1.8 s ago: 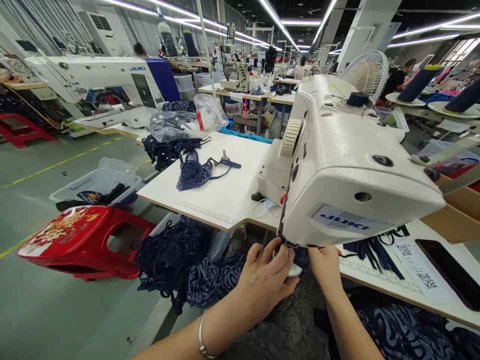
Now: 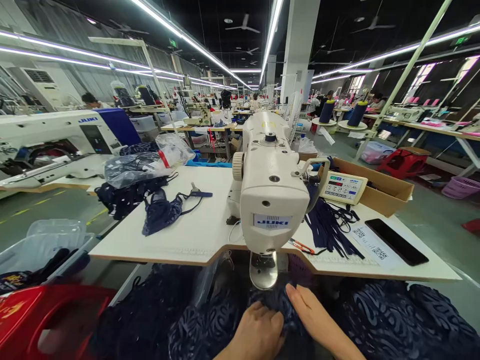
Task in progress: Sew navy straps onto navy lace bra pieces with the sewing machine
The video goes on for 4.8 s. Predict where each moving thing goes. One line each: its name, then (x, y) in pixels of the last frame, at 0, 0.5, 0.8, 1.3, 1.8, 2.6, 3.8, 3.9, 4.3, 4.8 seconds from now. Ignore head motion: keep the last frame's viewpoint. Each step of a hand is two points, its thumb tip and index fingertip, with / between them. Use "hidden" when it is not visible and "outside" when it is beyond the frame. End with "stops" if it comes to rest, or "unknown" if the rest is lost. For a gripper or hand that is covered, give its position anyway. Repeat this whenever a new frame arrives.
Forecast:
navy lace bra piece: (276, 308) (291, 295) (282, 293) (265, 301) (279, 300) (278, 286) (277, 286) (277, 286) (274, 281) (278, 283)
left hand: (277, 326)/(275, 328) (286, 315)/(287, 309) (294, 327)/(283, 310) (258, 276)/(257, 276) (269, 287)/(276, 274) (269, 275)/(271, 263) (269, 276)/(270, 262) (268, 275)/(269, 262) (281, 291)/(268, 263) (282, 295)/(272, 264)
right hand: (288, 282)/(292, 303) (291, 273)/(291, 291) (290, 280)/(283, 281) (279, 286)/(267, 278) (280, 263)/(277, 260) (276, 253)/(279, 253) (277, 253)/(282, 258) (276, 254)/(281, 259) (275, 254)/(280, 260) (277, 251)/(280, 253)

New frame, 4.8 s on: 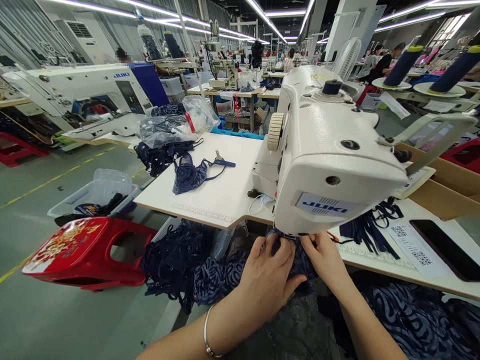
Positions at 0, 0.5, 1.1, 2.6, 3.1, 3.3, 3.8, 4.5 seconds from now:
navy lace bra piece: (299, 262) (294, 265) (294, 266) (290, 262) (353, 331) (323, 321) (291, 280) (283, 283)
navy strap with slider: hidden hidden hidden hidden hidden hidden (348, 208) (299, 239)
left hand: (302, 274)/(294, 243) (284, 268)/(295, 251) (281, 264)/(293, 244) (286, 271)/(292, 246) (333, 340)/(321, 276) (313, 283)/(311, 290) (290, 250)/(291, 242) (279, 259)/(291, 256)
right hand: (301, 232)/(303, 234) (299, 237)/(302, 239) (299, 235)/(300, 231) (292, 250)/(292, 241) (344, 293)/(339, 289) (328, 277)/(318, 280) (340, 215)/(343, 221) (304, 235)/(301, 228)

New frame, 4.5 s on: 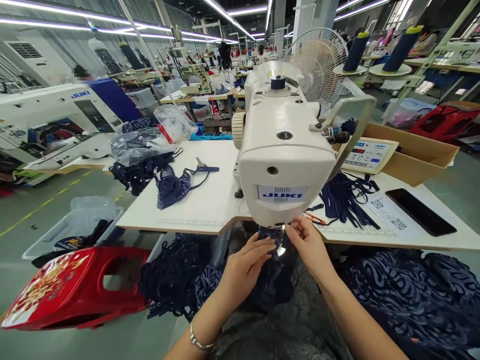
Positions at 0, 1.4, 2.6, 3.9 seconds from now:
left hand: (266, 253)/(277, 248) (271, 254)/(283, 248) (276, 250)/(280, 239) (278, 251)/(280, 235)
right hand: (286, 225)/(285, 219) (285, 222)/(284, 218) (277, 213)/(272, 206) unknown

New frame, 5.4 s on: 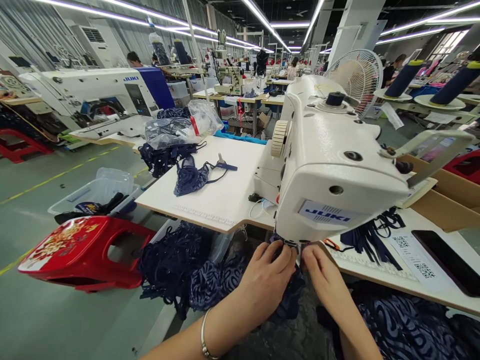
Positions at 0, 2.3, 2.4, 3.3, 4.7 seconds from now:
navy lace bra piece: (287, 280) (295, 275) (295, 275) (282, 272) (249, 259)
left hand: (290, 268)/(299, 252) (293, 268)/(293, 250) (293, 268)/(293, 250) (276, 278)/(285, 258) (273, 270)/(294, 263)

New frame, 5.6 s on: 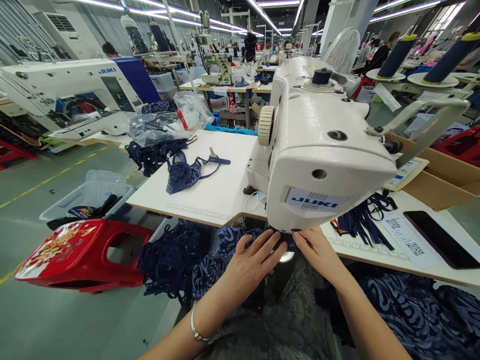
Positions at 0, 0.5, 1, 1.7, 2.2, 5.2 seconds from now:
navy lace bra piece: (240, 250) (238, 249) (238, 249) (237, 249) (233, 250) (288, 283)
left hand: (267, 255)/(284, 247) (269, 256)/(285, 247) (270, 256)/(283, 244) (270, 256)/(283, 244) (266, 258)/(280, 245) (240, 240)/(242, 244)
right hand: (295, 233)/(288, 239) (294, 235)/(286, 236) (295, 233)/(289, 239) (294, 233)/(290, 240) (294, 233)/(286, 234) (321, 278)/(320, 268)

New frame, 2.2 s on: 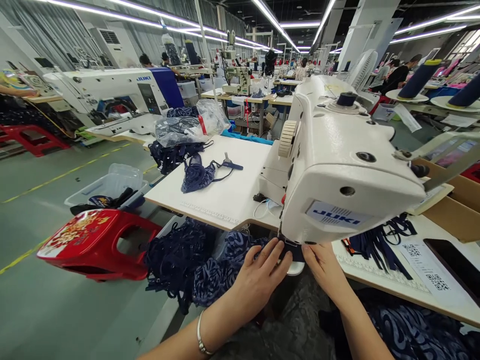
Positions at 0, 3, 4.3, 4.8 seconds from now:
navy lace bra piece: (241, 255) (297, 297) (260, 283) (256, 281)
navy strap with slider: hidden (347, 306) (322, 289) (301, 301)
left hand: (275, 268)/(289, 256) (252, 245)/(253, 250) (302, 295)/(303, 286) (294, 298)/(296, 302)
right hand: (304, 245)/(296, 246) (332, 296)/(331, 285) (322, 285)/(313, 278) (312, 304)/(303, 306)

